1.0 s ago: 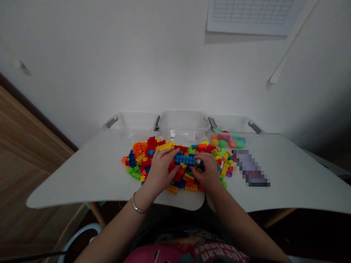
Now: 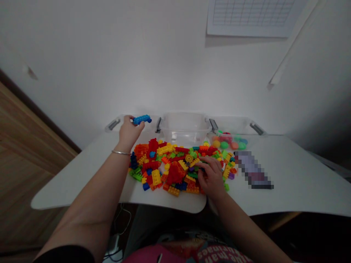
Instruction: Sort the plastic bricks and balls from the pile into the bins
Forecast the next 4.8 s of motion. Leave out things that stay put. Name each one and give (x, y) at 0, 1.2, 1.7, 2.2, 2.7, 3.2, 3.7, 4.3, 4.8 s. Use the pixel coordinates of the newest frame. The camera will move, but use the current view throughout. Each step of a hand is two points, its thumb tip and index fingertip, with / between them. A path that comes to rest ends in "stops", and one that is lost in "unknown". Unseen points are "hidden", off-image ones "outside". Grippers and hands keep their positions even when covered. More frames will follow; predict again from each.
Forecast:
light blue long brick: (142, 120) (151, 138) stops
large flat red brick: (153, 145) (153, 145) (153, 145) (157, 143) (180, 148) (183, 148) (176, 153) stops
small blue ball: (152, 154) (152, 154) (151, 153) (152, 151) (176, 158) (179, 157) (225, 134) (231, 130) hidden
left hand: (144, 124)/(135, 120) (153, 155)/(146, 152) (148, 154)/(144, 157) (146, 151)/(144, 156) (172, 157)/(170, 159) (175, 159)/(171, 160) (165, 160)/(163, 158) (163, 157)/(161, 156) (165, 157)/(163, 158)
right hand: (201, 170)/(196, 165) (202, 169)/(195, 165) (201, 169)/(195, 165) (201, 169)/(195, 165) (182, 161)/(181, 155) (180, 162)/(180, 157) (223, 137)/(225, 134) (231, 130)/(234, 133) (231, 136)/(231, 133)

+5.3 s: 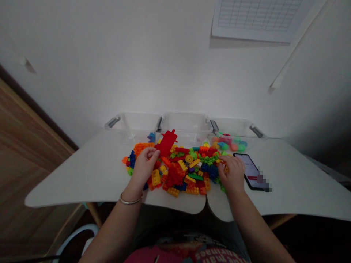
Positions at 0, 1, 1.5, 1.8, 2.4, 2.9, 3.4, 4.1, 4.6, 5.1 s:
large flat red brick: (167, 142) (146, 127) (142, 136) (137, 138) stops
left hand: (160, 150)/(158, 152) (138, 125)/(134, 126) (138, 128)/(138, 129) (139, 128)/(139, 123) (159, 153)/(161, 148) (157, 156)/(159, 150) (158, 155)/(158, 150) (159, 155)/(161, 150) (162, 158)/(163, 152) (159, 153)/(158, 145)
right hand: (220, 164)/(218, 159) (222, 165)/(219, 159) (222, 166)/(218, 160) (222, 165)/(218, 160) (223, 163)/(220, 158) (224, 162)/(227, 155) (223, 162)/(226, 155) (222, 163)/(222, 157) stops

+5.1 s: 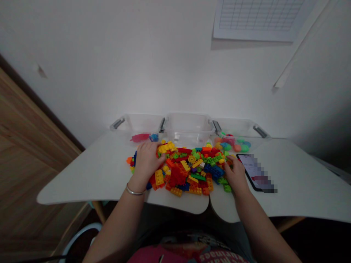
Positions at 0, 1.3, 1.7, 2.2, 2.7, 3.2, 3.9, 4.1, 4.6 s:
yellow long brick: (166, 148) (146, 138) (146, 139) stops
orange brick: (145, 149) (145, 149) (145, 149) (145, 149) (143, 150) (144, 146) (132, 118) (144, 124) (147, 130)
left hand: (162, 153)/(161, 145) (142, 130)/(141, 128) (147, 138)/(141, 131) (144, 153)/(137, 150) (147, 155)/(138, 154) (145, 152)/(139, 148) (136, 126)/(130, 120) (146, 127)/(140, 127) (145, 127)/(141, 127)

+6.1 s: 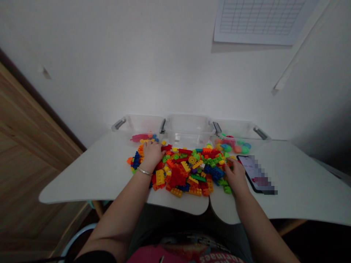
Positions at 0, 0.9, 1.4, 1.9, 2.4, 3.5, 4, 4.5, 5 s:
small red brick: (166, 148) (145, 120) (147, 131) hidden hidden hidden hidden hidden hidden
red long brick: (185, 152) (185, 152) (185, 152) (185, 152) (186, 152) (174, 127) (148, 124) (150, 132) hidden
left hand: (165, 152)/(163, 148) (146, 125)/(142, 123) (149, 128)/(145, 129) (153, 123)/(152, 119) (181, 151)/(183, 149) (167, 135)/(165, 129) (146, 128)/(144, 126) (149, 129)/(146, 130) (165, 143)/(166, 141)

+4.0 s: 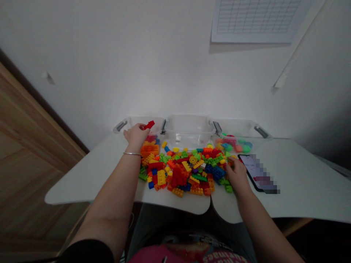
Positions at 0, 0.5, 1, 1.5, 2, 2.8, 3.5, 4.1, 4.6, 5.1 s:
red long brick: (149, 126) (151, 133) hidden hidden hidden hidden hidden hidden hidden hidden
red long brick: (179, 172) (179, 172) (179, 172) (179, 172) (178, 173) (149, 121) (148, 130) hidden hidden hidden
orange long brick: hidden hidden hidden hidden hidden (182, 169) (182, 169) (182, 169) (182, 169) (175, 164)
left hand: (147, 129)/(145, 128) (150, 130)/(147, 131) (166, 143)/(167, 141) (175, 173)/(181, 169) (174, 169)/(179, 167) (148, 129)/(143, 127) (148, 129)/(144, 124) (173, 155)/(177, 153) (177, 165)/(183, 163) (173, 161)/(177, 156)

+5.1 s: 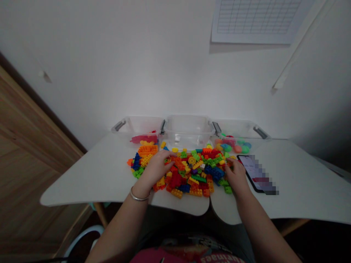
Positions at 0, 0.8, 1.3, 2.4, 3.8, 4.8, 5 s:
orange long brick: (174, 165) (147, 125) (152, 132) stops
dark blue brick: (137, 161) hidden hidden (137, 158) (142, 148) (135, 131) (138, 140)
left hand: (172, 162)/(176, 157) (145, 130)/(143, 127) (147, 130)/(147, 129) (140, 158)/(137, 155) (144, 150)/(140, 143) (131, 129)/(127, 123) (132, 130)/(130, 125)

